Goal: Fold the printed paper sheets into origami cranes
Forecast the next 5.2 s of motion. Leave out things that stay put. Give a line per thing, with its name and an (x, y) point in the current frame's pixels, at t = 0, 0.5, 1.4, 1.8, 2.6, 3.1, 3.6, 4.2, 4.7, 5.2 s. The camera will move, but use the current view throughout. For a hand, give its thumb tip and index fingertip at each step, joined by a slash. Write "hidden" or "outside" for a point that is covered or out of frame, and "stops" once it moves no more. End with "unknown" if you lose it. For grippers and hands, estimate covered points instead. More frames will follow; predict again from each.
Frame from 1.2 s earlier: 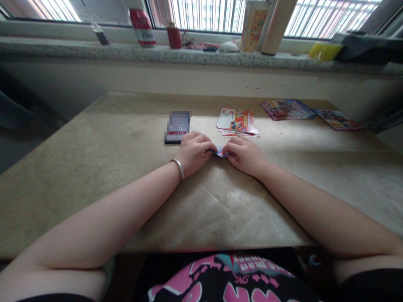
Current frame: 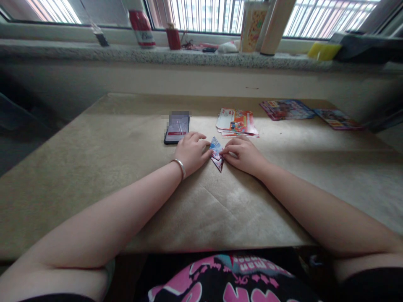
left hand: (212, 151)/(210, 145) (215, 152)/(212, 147) (214, 154)/(216, 142) (212, 154)/(213, 153) (211, 153)/(215, 154) (213, 157)/(215, 157) (214, 158)/(210, 159) (222, 165)/(210, 157) (220, 164)/(216, 150) (218, 162)/(220, 150)
right hand: (223, 156)/(220, 156) (222, 153)/(221, 148) (223, 154)/(220, 147) (223, 154)/(221, 152) (226, 152)/(220, 154) (228, 154)/(221, 156) (231, 153)/(226, 156) (223, 158)/(229, 156) (226, 157)/(229, 158) (223, 157)/(224, 155)

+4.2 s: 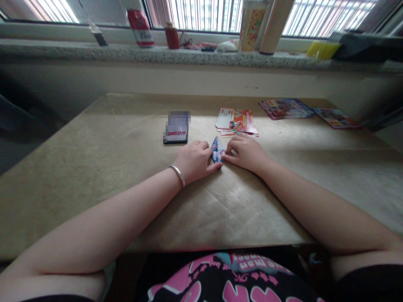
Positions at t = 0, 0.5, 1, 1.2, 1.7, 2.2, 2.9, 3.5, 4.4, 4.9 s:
left hand: (221, 165)/(210, 156) (219, 163)/(216, 149) (217, 161)/(220, 149) (213, 157)/(221, 149) (210, 153)/(219, 150) (212, 156)/(217, 156) (214, 156)/(213, 156) (217, 155)/(211, 156) (218, 155)/(214, 156) (218, 154)/(215, 155)
right hand: (222, 157)/(229, 155) (226, 156)/(228, 157) (222, 157)/(223, 155) (224, 155)/(220, 152) (226, 157)/(221, 155) (225, 156)/(225, 156) (221, 158)/(223, 158) (223, 155)/(222, 156) (222, 156)/(221, 157) (220, 153)/(226, 157)

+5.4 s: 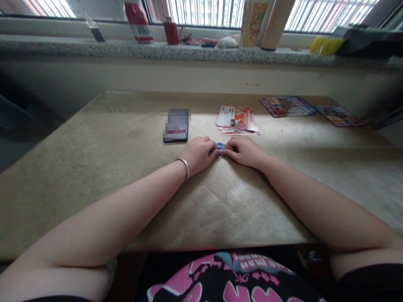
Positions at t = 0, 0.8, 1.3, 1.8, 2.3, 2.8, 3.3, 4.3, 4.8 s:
left hand: (218, 151)/(214, 153) (218, 150)/(213, 151) (218, 149)/(213, 151) (216, 152)/(221, 153) (216, 153)/(223, 153) (217, 152)/(224, 152) (213, 155)/(219, 154) (212, 153)/(209, 157) (216, 157)/(222, 155)
right hand: (224, 152)/(229, 155) (224, 149)/(229, 152) (224, 149)/(228, 152) (227, 149)/(231, 152) (228, 150)/(230, 151) (231, 152)/(225, 154) (233, 152)/(229, 155) stops

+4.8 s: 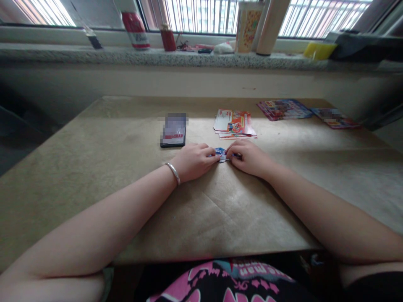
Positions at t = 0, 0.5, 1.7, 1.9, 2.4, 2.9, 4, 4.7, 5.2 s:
right hand: (233, 158)/(227, 160) (234, 156)/(224, 155) (231, 159)/(225, 158) (233, 159)/(222, 155) (226, 161)/(223, 158) (224, 162)/(224, 162) (222, 160)/(223, 160) stops

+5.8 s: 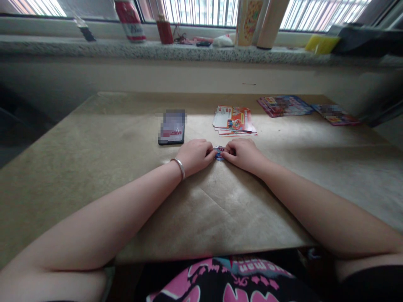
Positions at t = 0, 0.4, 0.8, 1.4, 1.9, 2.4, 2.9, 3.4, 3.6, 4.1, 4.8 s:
left hand: (216, 153)/(209, 156) (217, 153)/(209, 156) (217, 153)/(209, 157) (217, 153)/(208, 157) (213, 157)/(218, 158) (211, 159)/(219, 159) (211, 159)/(215, 160) (208, 159)/(211, 161) (207, 159)/(205, 162) (206, 157)/(205, 161) (209, 153)/(213, 146)
right hand: (222, 153)/(228, 156) (222, 152)/(227, 155) (223, 153)/(228, 156) (223, 154)/(228, 156) (223, 153)/(227, 155) (227, 158)/(223, 160) (226, 160)/(224, 161) (227, 159)/(224, 161) (227, 159)/(224, 161) (232, 159)/(228, 161) (230, 151)/(228, 153)

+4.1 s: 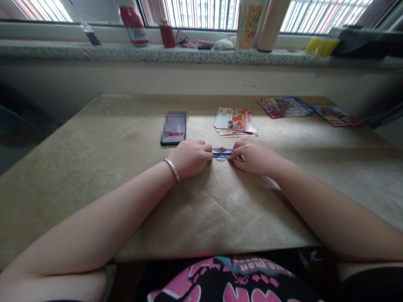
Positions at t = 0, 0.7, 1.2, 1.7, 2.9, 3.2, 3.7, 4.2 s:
left hand: (207, 158)/(207, 161) (210, 154)/(214, 147) (215, 156)/(215, 147) (214, 155)/(218, 146) (217, 159)/(219, 159) (218, 161)/(220, 161) (216, 157)/(217, 158) (218, 159)/(215, 159)
right hand: (233, 160)/(229, 162) (231, 152)/(229, 154) (226, 157)/(224, 149) (226, 150)/(224, 148) (226, 159)/(225, 160) (228, 162)/(225, 163) (226, 160)/(223, 161) (222, 160)/(221, 159)

